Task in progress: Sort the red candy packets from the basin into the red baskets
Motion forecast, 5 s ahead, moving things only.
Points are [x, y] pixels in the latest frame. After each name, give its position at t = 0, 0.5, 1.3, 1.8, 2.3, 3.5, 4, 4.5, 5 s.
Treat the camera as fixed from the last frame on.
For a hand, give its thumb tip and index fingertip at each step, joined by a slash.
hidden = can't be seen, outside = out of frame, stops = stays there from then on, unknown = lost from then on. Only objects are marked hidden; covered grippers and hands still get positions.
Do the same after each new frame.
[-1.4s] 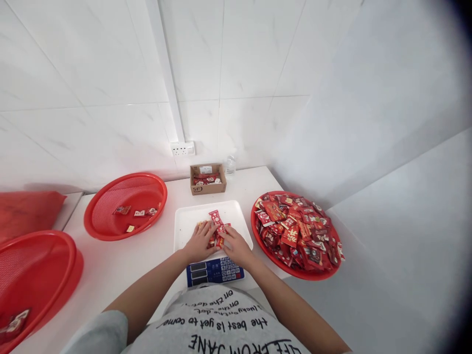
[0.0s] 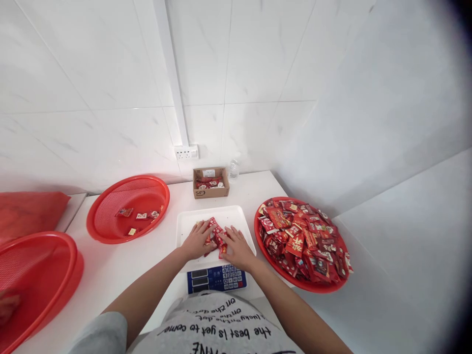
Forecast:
gold-edged red candy packet: hidden hidden [199, 225] [198, 225] [197, 225] [197, 226] [200, 235] [199, 231] [199, 227]
left hand: [215, 244]/[216, 225] [214, 244]/[212, 225] [220, 246]/[216, 226] [212, 240]/[212, 225] [216, 239]/[216, 224] [204, 244]/[207, 234] [200, 259]/[209, 245] [202, 256]/[208, 243] [202, 254]/[207, 241]
right hand: [221, 255]/[218, 233] [220, 245]/[219, 228] [227, 237]/[228, 230] [228, 239]/[224, 228] [218, 243]/[215, 233] [213, 257]/[214, 243] [212, 260]/[211, 246] [222, 254]/[219, 243] [216, 240]/[214, 228]

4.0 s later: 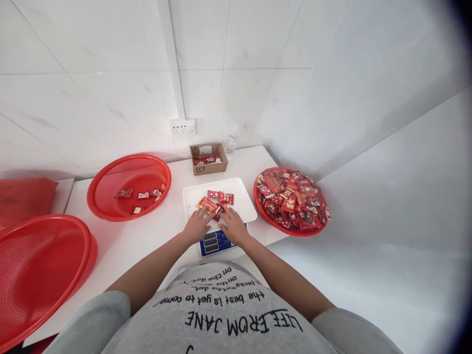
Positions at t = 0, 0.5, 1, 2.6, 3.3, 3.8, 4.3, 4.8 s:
red plastic mesh basket: [129, 187] [129, 187] [129, 187] [143, 232] [44, 278] stops
red plastic mesh basket: [43, 277] [43, 277] [43, 277] [20, 280] [102, 200] [113, 192] [143, 192] [143, 195]
left hand: [209, 226]/[215, 213] [211, 222]/[214, 211] [211, 221]/[213, 210] [104, 238]/[89, 235] [99, 240]/[116, 227] [140, 214]/[140, 205] [147, 228]/[158, 218] [219, 211]/[209, 191]
right hand: [220, 224]/[218, 213] [229, 219]/[225, 211] [221, 208]/[218, 199] [230, 216]/[226, 207] [227, 216]/[223, 206] [227, 213]/[225, 205] [221, 206]/[224, 194] [223, 212]/[222, 199]

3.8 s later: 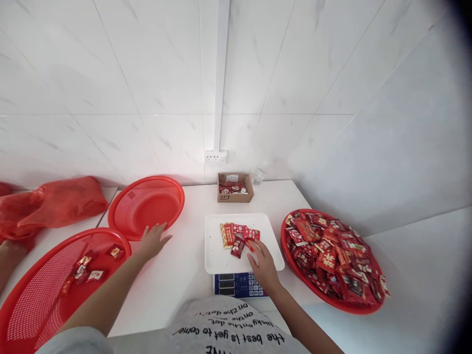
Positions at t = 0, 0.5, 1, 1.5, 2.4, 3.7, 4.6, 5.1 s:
red plastic mesh basket: [147, 207] [172, 213] [171, 217] stops
gold-edged red candy packet: [226, 234] [226, 234] hidden hidden [201, 213] [181, 207] stops
dark red candy packet: [237, 247] [237, 247] [235, 248] [231, 248] [198, 223] [182, 242] stops
red and white candy packet: [254, 235] [254, 235] [254, 235] [254, 235] [254, 235] [254, 235] [254, 235] [235, 233]
red patterned candy packet: [238, 231] [238, 231] [241, 239] [254, 244] hidden [239, 251] [219, 228] [184, 236]
small orange-red candy packet: hidden hidden hidden [250, 250] [245, 250] hidden [240, 247] [235, 249]
left hand: [164, 233]/[165, 224] [167, 250]/[179, 241] [241, 249]/[233, 223] [233, 243]/[228, 226] [196, 215]/[195, 212] [235, 241]/[231, 245] [213, 228]/[211, 232] [221, 244]/[218, 247]
right hand: [250, 254]/[248, 242] [244, 242]/[248, 229] [246, 251]/[246, 235] [258, 253]/[251, 237] unknown

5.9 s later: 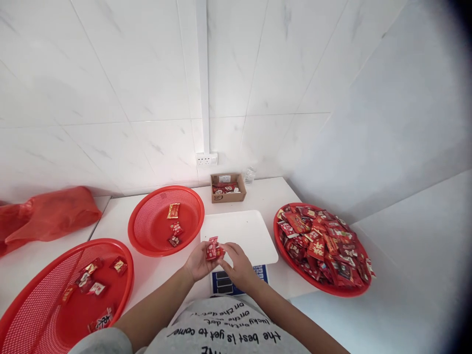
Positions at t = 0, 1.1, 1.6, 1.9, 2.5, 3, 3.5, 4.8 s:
red plastic mesh basket: [167, 220] [164, 218] [163, 219] [161, 221] [158, 225] [154, 229] stops
red and white candy packet: [212, 250] [182, 234] stops
small orange-red candy packet: [219, 252] [163, 248] stops
left hand: [213, 241]/[218, 242] [164, 250]/[170, 243] [152, 255]/[153, 242] [164, 255]/[168, 250] unknown
right hand: [221, 259]/[218, 244] [254, 259]/[251, 250] [251, 260]/[247, 251] [262, 255]/[258, 246] [291, 247]/[287, 239] [291, 237]/[288, 227] [293, 236]/[290, 231] [238, 256]/[238, 261]

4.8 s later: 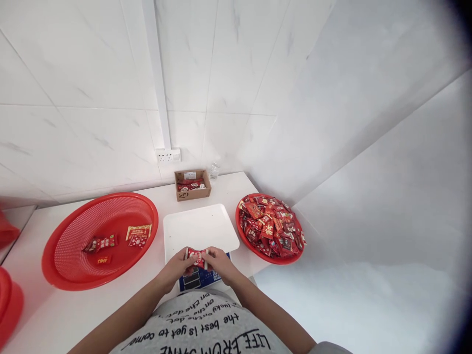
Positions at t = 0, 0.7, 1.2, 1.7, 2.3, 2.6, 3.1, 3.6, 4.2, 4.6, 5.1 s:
red and white candy packet: [196, 258] [191, 235] [191, 235] [191, 235] [191, 235] [191, 235] [191, 235] [190, 235] [191, 244] stops
large orange-red candy packet: hidden hidden hidden hidden [220, 241] [205, 262] [204, 240] stops
small maroon and white candy packet: hidden hidden hidden hidden [212, 228] [210, 227] [207, 227] [205, 226] [204, 224] [204, 225] [198, 227]
left hand: [200, 253]/[196, 256] [188, 251]/[187, 249] [187, 254]/[187, 253] [186, 254]/[186, 254] [195, 243]/[198, 244] [186, 246]/[184, 252] [179, 241]/[179, 233] [191, 242]/[187, 229] [190, 252]/[193, 235] [186, 250]/[196, 237] [189, 246]/[193, 236]
right hand: [202, 251]/[202, 255] [269, 229]/[270, 222] [264, 221]/[275, 213] [272, 219]/[268, 215] [218, 236]/[217, 229] [200, 257]/[197, 246] [216, 239]/[217, 229] [207, 247]/[205, 234] [211, 248]/[203, 237] [208, 242]/[202, 230] [207, 246]/[204, 235]

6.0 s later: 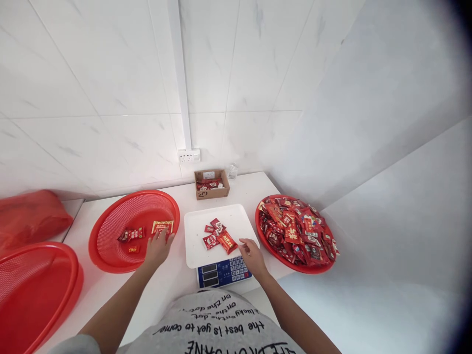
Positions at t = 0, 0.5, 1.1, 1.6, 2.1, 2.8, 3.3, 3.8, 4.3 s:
red plastic mesh basket: [35, 297] [51, 262] [60, 241] [131, 222] [144, 224] stops
red plastic mesh basket: [134, 231] [110, 254] [57, 304] stops
red and white candy packet: [210, 241] [210, 241] [210, 241] [210, 241] [210, 241] [214, 241] [210, 248] [202, 251] [175, 225]
large orange-red candy packet: [227, 242] [227, 242] [227, 242] [227, 242] [227, 241] [230, 238] [229, 240] [208, 241] [157, 221]
right hand: [240, 245]/[237, 240] [241, 245]/[237, 242] [241, 246]/[237, 243] [240, 246]/[236, 243] [230, 248]/[230, 237] [232, 244]/[231, 231] [230, 241]/[228, 237] [219, 248]/[218, 247] [227, 246]/[225, 245]

